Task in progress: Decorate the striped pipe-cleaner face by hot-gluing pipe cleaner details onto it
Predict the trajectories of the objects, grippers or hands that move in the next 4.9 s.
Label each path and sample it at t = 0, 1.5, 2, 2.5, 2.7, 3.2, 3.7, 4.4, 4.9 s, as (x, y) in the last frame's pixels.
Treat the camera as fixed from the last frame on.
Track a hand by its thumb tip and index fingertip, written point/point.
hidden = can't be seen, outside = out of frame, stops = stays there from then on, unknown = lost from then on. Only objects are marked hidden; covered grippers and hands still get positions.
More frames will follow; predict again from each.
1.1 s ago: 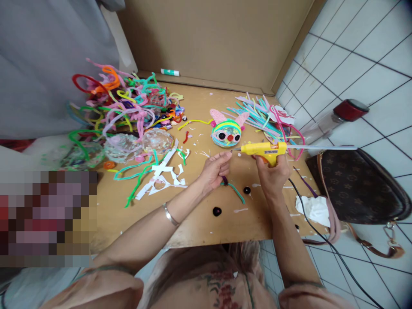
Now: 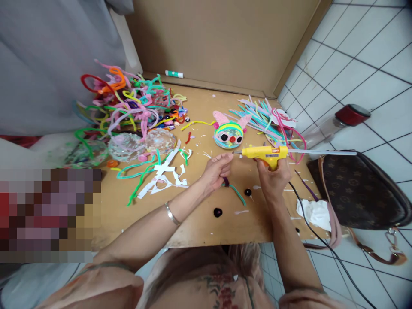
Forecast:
yellow hot glue gun: (267, 154) (267, 154) (267, 154) (270, 157) (271, 158) (272, 163) stops
dark purple tassel: (227, 181) (226, 180) (226, 180) (212, 165) hidden hidden hidden hidden hidden
left hand: (239, 154)/(226, 161) (240, 154)/(228, 160) (239, 155)/(229, 160) (223, 141)/(217, 144) (212, 133)/(208, 136) (212, 130)/(210, 130) (214, 128)/(211, 128) (215, 128)/(214, 128) (218, 128)/(216, 129)

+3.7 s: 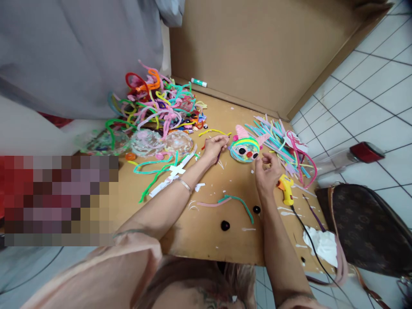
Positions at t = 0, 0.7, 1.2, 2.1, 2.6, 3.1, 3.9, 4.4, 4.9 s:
right hand: (259, 158)/(261, 156) (257, 160)/(260, 157) (257, 160)/(260, 157) (251, 160)/(258, 156) stops

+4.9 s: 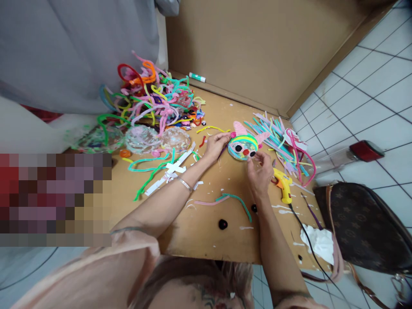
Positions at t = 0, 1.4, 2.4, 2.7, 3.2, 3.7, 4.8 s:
yellow hot glue gun: (283, 183) (283, 183) (283, 183) (283, 183) (283, 183) (283, 183) (278, 175)
dark purple tassel: (315, 219) hidden (298, 193) (241, 181) (236, 190) hidden (233, 191)
left hand: (231, 138)/(232, 138) (250, 169)/(240, 177) (248, 176)/(244, 178) (244, 166)/(243, 164) (243, 166)/(240, 167) (246, 176)/(244, 180) (242, 171)/(236, 173)
right hand: (249, 158)/(254, 154) (256, 170)/(250, 167) (306, 182)/(303, 180) (239, 167)/(240, 172) (234, 177)/(234, 180) (247, 172)/(246, 174) (274, 174)/(283, 174)

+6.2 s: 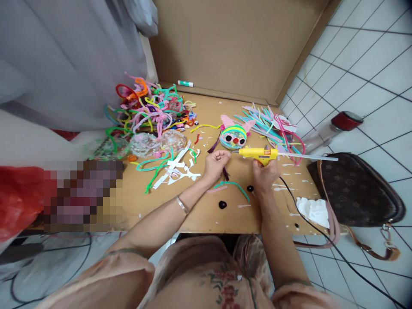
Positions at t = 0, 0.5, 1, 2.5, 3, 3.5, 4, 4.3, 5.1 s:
yellow hot glue gun: (261, 154) (260, 155) (261, 154) (262, 154) (269, 156) (276, 159) stops
dark purple tassel: (225, 173) (226, 174) (226, 174) (225, 174) (229, 173) (233, 173) (234, 168) (245, 157) (256, 146)
left hand: (232, 155)/(229, 157) (232, 155)/(230, 157) (232, 155)/(230, 157) (235, 154)/(230, 157) (235, 156)/(232, 157) (236, 155)/(231, 158) (239, 157)/(239, 156) (240, 149)/(238, 141) (231, 149)/(235, 135)
right hand: (257, 161)/(263, 157) (257, 162)/(263, 156) (259, 161)/(263, 156) (258, 160)/(264, 156) (264, 161)/(272, 161) (236, 157)/(236, 157) (237, 153)/(237, 156) (259, 141)/(257, 147) (266, 122)/(267, 129)

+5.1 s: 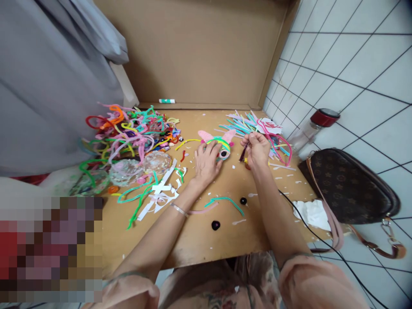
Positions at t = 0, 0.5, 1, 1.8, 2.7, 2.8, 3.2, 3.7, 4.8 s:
dark purple tassel: (243, 154) (234, 147) (232, 152) stops
right hand: (248, 129)/(251, 135) (234, 140)/(234, 139) (227, 145)/(231, 144) (228, 147)/(230, 144) (222, 145)/(228, 144) (222, 145)/(229, 145) (222, 144)/(229, 145) (225, 148)/(228, 144) (222, 146)/(228, 144)

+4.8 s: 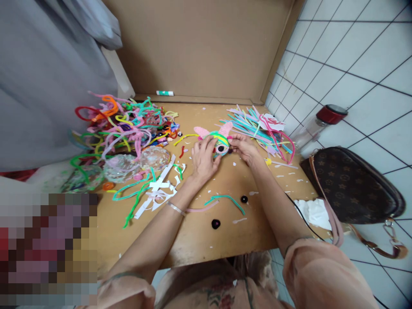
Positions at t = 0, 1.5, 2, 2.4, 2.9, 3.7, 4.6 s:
dark purple tassel: (232, 149) (250, 150) (242, 161) (232, 174) (232, 180) (230, 178) (222, 176)
left hand: (221, 154)/(218, 140) (220, 156)/(219, 140) (220, 156)/(220, 141) (230, 157)/(227, 149) (236, 165)/(229, 164) (233, 163)/(229, 166) (227, 159)/(222, 163)
right hand: (223, 142)/(229, 141) (253, 130)/(254, 131) (245, 152)/(246, 152) (237, 157)/(236, 156) (231, 161)/(230, 161) (230, 161)/(233, 161) (261, 160)/(268, 162)

